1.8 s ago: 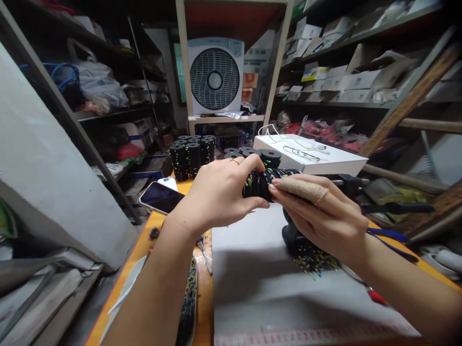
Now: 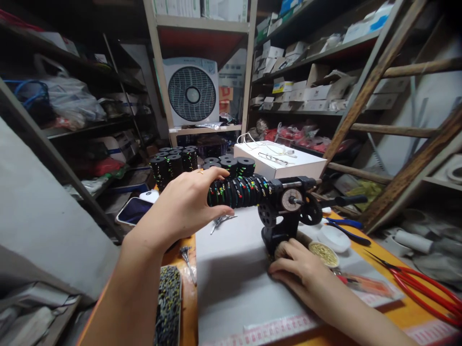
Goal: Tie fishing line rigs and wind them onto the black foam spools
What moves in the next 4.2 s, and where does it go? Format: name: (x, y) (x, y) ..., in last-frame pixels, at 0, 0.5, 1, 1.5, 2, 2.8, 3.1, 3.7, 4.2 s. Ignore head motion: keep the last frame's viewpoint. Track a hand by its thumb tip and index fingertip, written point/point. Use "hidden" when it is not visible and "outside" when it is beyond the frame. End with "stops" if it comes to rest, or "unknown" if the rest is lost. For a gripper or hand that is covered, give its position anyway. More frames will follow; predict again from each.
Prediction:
left hand: (230, 208)/(228, 175) (230, 209)/(229, 178) (229, 208)/(232, 184) (230, 209)/(231, 183) stops
right hand: (276, 267)/(271, 278) (260, 207)/(254, 210) (234, 182)/(230, 187) (233, 183)/(229, 188) (237, 185)/(233, 191) (240, 195)/(231, 197) (240, 201)/(228, 203) (282, 234)/(269, 222) (277, 268)/(273, 280)

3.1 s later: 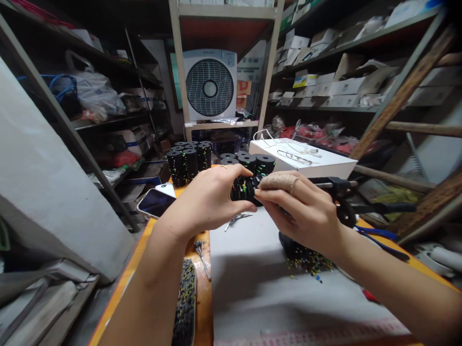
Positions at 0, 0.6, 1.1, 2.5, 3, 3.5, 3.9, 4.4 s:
left hand: (254, 204)/(255, 176) (253, 206)/(251, 173) (248, 206)/(254, 176) (246, 207)/(247, 177) (248, 207)/(249, 181) (245, 205)/(247, 182) (248, 206)/(249, 174) (271, 208)/(272, 170)
right hand: (266, 198)/(254, 200) (313, 238)/(299, 224) (299, 274)/(294, 285) (256, 182)/(254, 186) (257, 187)/(251, 191) (257, 198)/(248, 200) (297, 246)/(283, 248) (295, 262)/(290, 270)

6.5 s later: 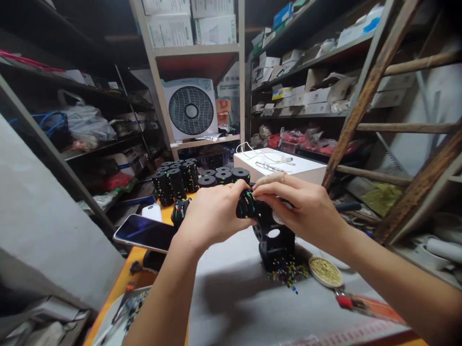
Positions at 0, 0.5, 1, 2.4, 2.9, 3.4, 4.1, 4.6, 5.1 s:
right hand: (263, 196)/(255, 197) (265, 201)/(256, 202) (270, 207)/(254, 204) (298, 288)/(295, 295) (290, 289)/(281, 291) (299, 286)/(296, 292) (292, 267)/(287, 275) (260, 199)/(258, 194) (257, 202)/(256, 199)

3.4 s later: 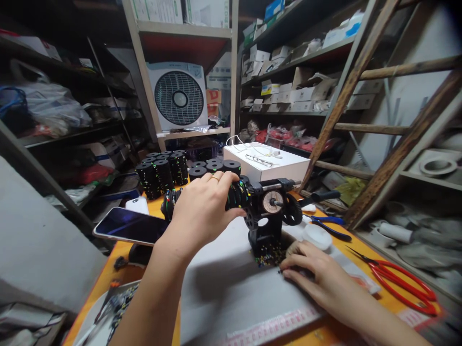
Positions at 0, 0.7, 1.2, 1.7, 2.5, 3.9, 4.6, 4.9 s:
black foam spool roll with coloured beads: (209, 199) (210, 200) (210, 199) (210, 199) (208, 199) (207, 201) (201, 203) (199, 203)
small dark bead-headed pin: hidden hidden hidden hidden hidden (260, 257) (167, 194) (168, 195)
left hand: (241, 209)/(235, 182) (241, 210)/(235, 181) (241, 210)/(235, 184) (241, 208)/(235, 182) (242, 207)/(234, 185) (181, 227)/(177, 187) (183, 216)/(179, 189) (184, 216)/(179, 190)
right hand: (285, 268)/(282, 273) (281, 251)/(277, 259) (255, 188)/(253, 181) (252, 190)/(252, 187) (254, 204)/(243, 209) (269, 256)/(267, 266) (177, 191)/(173, 191) (179, 194)/(174, 193)

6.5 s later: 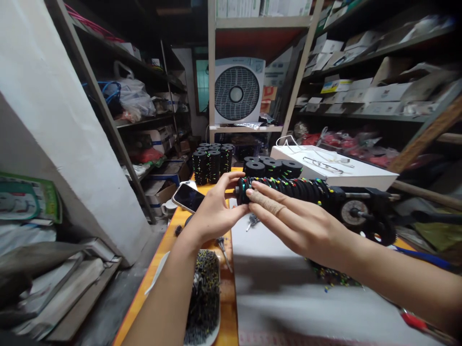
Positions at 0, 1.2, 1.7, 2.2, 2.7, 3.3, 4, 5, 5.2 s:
small dark bead-headed pin: hidden (251, 185) (283, 248) (313, 307) stops
right hand: (268, 217)/(250, 210) (260, 183)/(256, 189) (278, 220)/(276, 228) (341, 282)/(327, 281) (331, 284)/(327, 289) (309, 222)/(304, 225) (259, 177)/(255, 182) (261, 185)/(253, 191) (260, 188)/(253, 193)

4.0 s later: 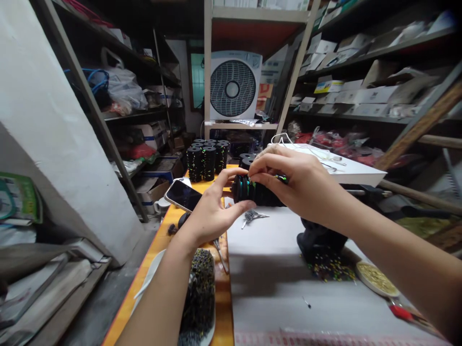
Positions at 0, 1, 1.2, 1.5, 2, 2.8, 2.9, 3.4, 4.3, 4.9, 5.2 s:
left hand: (255, 202)/(251, 175) (254, 202)/(251, 174) (254, 202)/(251, 175) (253, 202)/(250, 174) (251, 201)/(247, 171) (234, 175)/(234, 171) (235, 173)/(234, 170) (236, 169)/(237, 164) (219, 172)/(224, 173) (217, 174)/(220, 176) (229, 183)/(216, 177)
right hand: (258, 173)/(253, 179) (260, 181)/(252, 188) (259, 185)/(251, 190) (260, 190)/(250, 195) (282, 201)/(263, 177) (285, 166)/(286, 189) (290, 173)/(281, 182) (300, 206)/(292, 178) (301, 206)/(294, 178) (396, 253)/(402, 208) unknown

